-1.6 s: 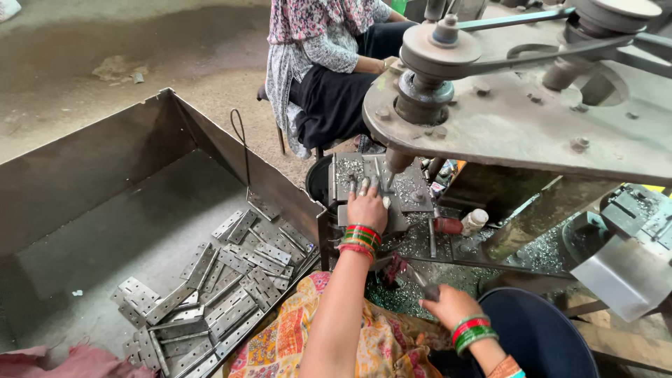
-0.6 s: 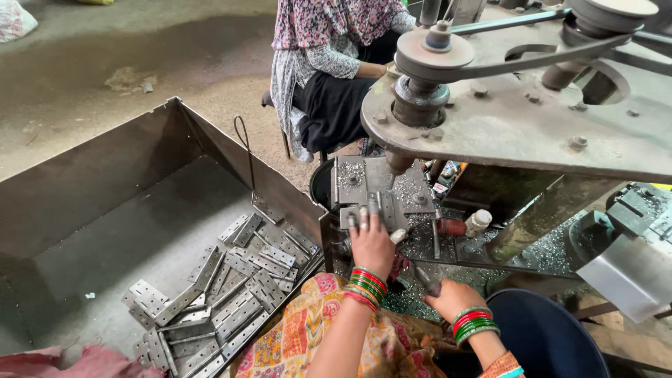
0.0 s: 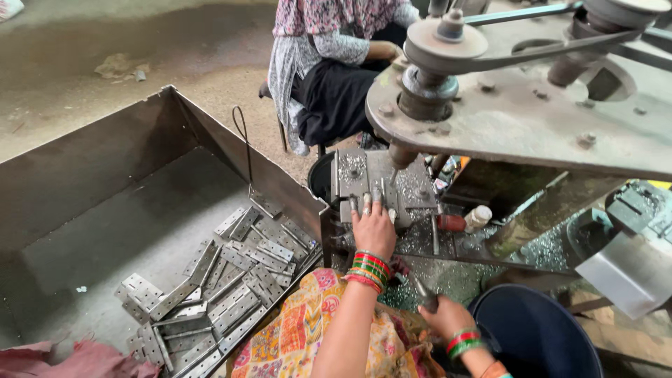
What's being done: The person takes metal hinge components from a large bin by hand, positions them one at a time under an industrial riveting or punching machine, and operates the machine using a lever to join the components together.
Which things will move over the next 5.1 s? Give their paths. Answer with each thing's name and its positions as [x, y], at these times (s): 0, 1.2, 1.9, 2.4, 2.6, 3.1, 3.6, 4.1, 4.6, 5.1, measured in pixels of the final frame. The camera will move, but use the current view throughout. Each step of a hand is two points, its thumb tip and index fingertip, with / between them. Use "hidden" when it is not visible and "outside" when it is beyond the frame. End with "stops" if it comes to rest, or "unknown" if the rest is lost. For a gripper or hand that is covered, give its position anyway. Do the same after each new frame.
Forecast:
machine lever with dark handle: [422, 290] [420, 286] [434, 275] [438, 276] [434, 282] [426, 287] [423, 281] [422, 291] [423, 288] [422, 284]
perforated steel hinge: [382, 193] [376, 172] [378, 174] [378, 174] [378, 174] [378, 174] [378, 174] hidden hidden hidden
perforated steel hinge: hidden hidden [198, 270] [213, 267] [260, 243] [378, 212] [381, 197] [380, 196] [380, 190] [379, 181]
left hand: [388, 222]/[381, 215] [382, 200]/[379, 199] [206, 279]/[195, 265] [212, 283]/[206, 266] [251, 264]/[248, 239] [374, 238]/[366, 216] [385, 219]/[378, 209] [384, 221]/[379, 212] [383, 215]/[379, 209] [382, 210]/[378, 206]
right hand: [418, 306]/[435, 308] [418, 306]/[432, 305] [449, 313]/[423, 298] [438, 299]/[447, 293] [431, 299]/[447, 298] [422, 305]/[440, 303] [419, 301]/[444, 299] [418, 311]/[432, 308] [421, 308]/[434, 306] [423, 302]/[442, 302]

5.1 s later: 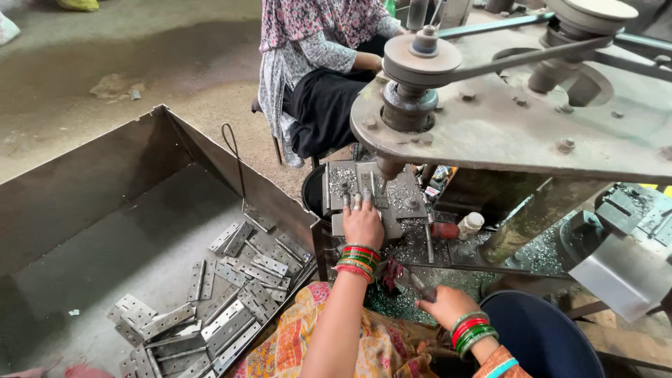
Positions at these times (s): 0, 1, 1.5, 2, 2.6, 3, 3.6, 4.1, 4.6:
machine lever with dark handle: [418, 285] [410, 283] hidden hidden [413, 282] [416, 282] [402, 284] [407, 283] [411, 267]
perforated steel hinge: [372, 184] hidden hidden hidden [369, 202] [373, 201] [356, 198] [360, 198] hidden

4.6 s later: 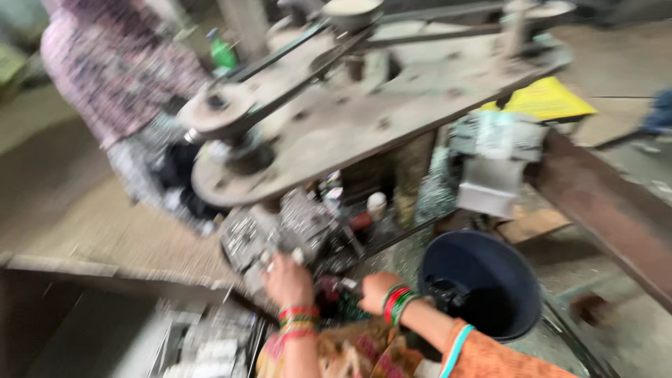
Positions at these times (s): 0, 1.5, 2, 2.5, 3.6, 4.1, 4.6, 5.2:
machine lever with dark handle: [350, 285] hidden hidden hidden [366, 297] [373, 308] [373, 305] [377, 299]
left hand: [294, 266]/[288, 263] [212, 322]/[208, 322] [197, 347]/[195, 348] [210, 325]/[210, 325] [296, 255]/[292, 253] [299, 260]/[292, 255] [295, 256]/[290, 253] [289, 288]/[284, 285]

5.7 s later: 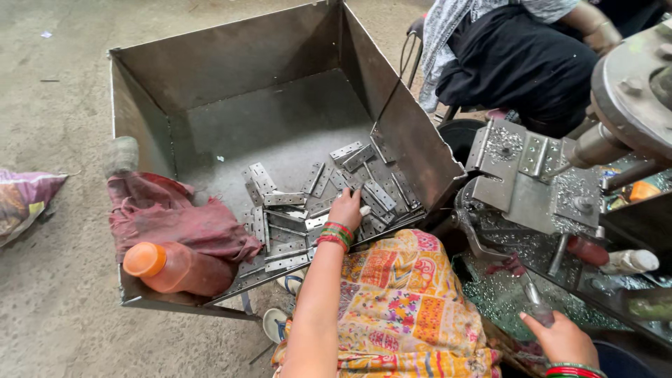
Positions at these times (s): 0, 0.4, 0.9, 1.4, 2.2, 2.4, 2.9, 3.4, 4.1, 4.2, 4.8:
perforated steel hinge: [355, 200] [360, 219] [544, 216] [538, 180] [542, 179] [550, 183] [541, 172] [547, 171] [549, 219] [545, 233] [521, 201]
left hand: [354, 207]/[358, 190] [353, 220]/[362, 218] [535, 241]/[544, 231] [522, 207]/[518, 194] [531, 203]/[525, 198] [527, 219]/[523, 206] [523, 202]/[517, 196] [527, 200]/[521, 196] [528, 250]/[529, 230] [524, 243]/[532, 225] [521, 225]/[505, 195]

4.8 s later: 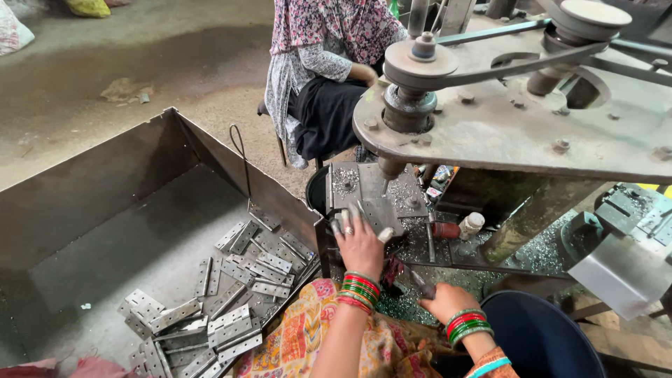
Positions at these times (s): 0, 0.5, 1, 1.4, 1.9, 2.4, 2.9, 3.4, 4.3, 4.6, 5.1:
machine lever with dark handle: [419, 281] [419, 287] [415, 296] [415, 291] [415, 295] [416, 293] [429, 281] [428, 277] [422, 270] [424, 272] [426, 275]
perforated steel hinge: [363, 216] [376, 199] [375, 201] [374, 190] [374, 186] [372, 173] [373, 160] stops
left hand: [378, 233]/[357, 214] [381, 218]/[372, 204] [382, 219]/[373, 212] [376, 211]/[372, 209] [377, 214]/[373, 212] [377, 214]/[375, 213] [351, 236]/[347, 216] [254, 321]/[240, 308] [228, 309]/[228, 281] [234, 311]/[221, 282] [230, 319]/[230, 305]
right hand: [419, 301]/[437, 297] [418, 306]/[436, 304] [415, 310]/[429, 306] [415, 315]/[433, 312] [415, 314]/[430, 312] [415, 305]/[427, 305] [425, 299]/[441, 301] [425, 297]/[442, 297] stops

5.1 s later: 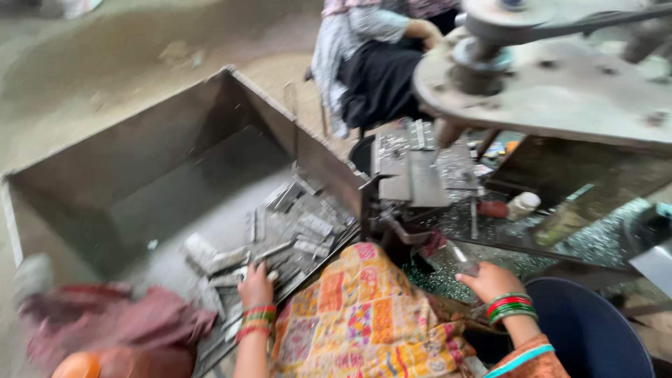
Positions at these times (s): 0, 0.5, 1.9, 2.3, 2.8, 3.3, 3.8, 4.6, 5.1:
machine lever with dark handle: [461, 257] [458, 259] [447, 269] [452, 261] [452, 269] [453, 263] stops
perforated steel hinge: [258, 267] [396, 171] [416, 165] [415, 157] [416, 151] [426, 195] [422, 180] [422, 179] [421, 171]
left hand: [264, 277]/[265, 263] [396, 202]/[399, 184] [417, 188]/[413, 182] [414, 180]/[410, 177] [417, 178]/[415, 173] [431, 232]/[424, 217] [431, 198]/[431, 187] [425, 202]/[419, 190] [422, 189]/[416, 181]
right hand: [457, 276]/[472, 278] [456, 279]/[474, 279] [446, 291]/[464, 291] [452, 284]/[470, 284] [449, 290]/[465, 289] [453, 281]/[473, 280] stops

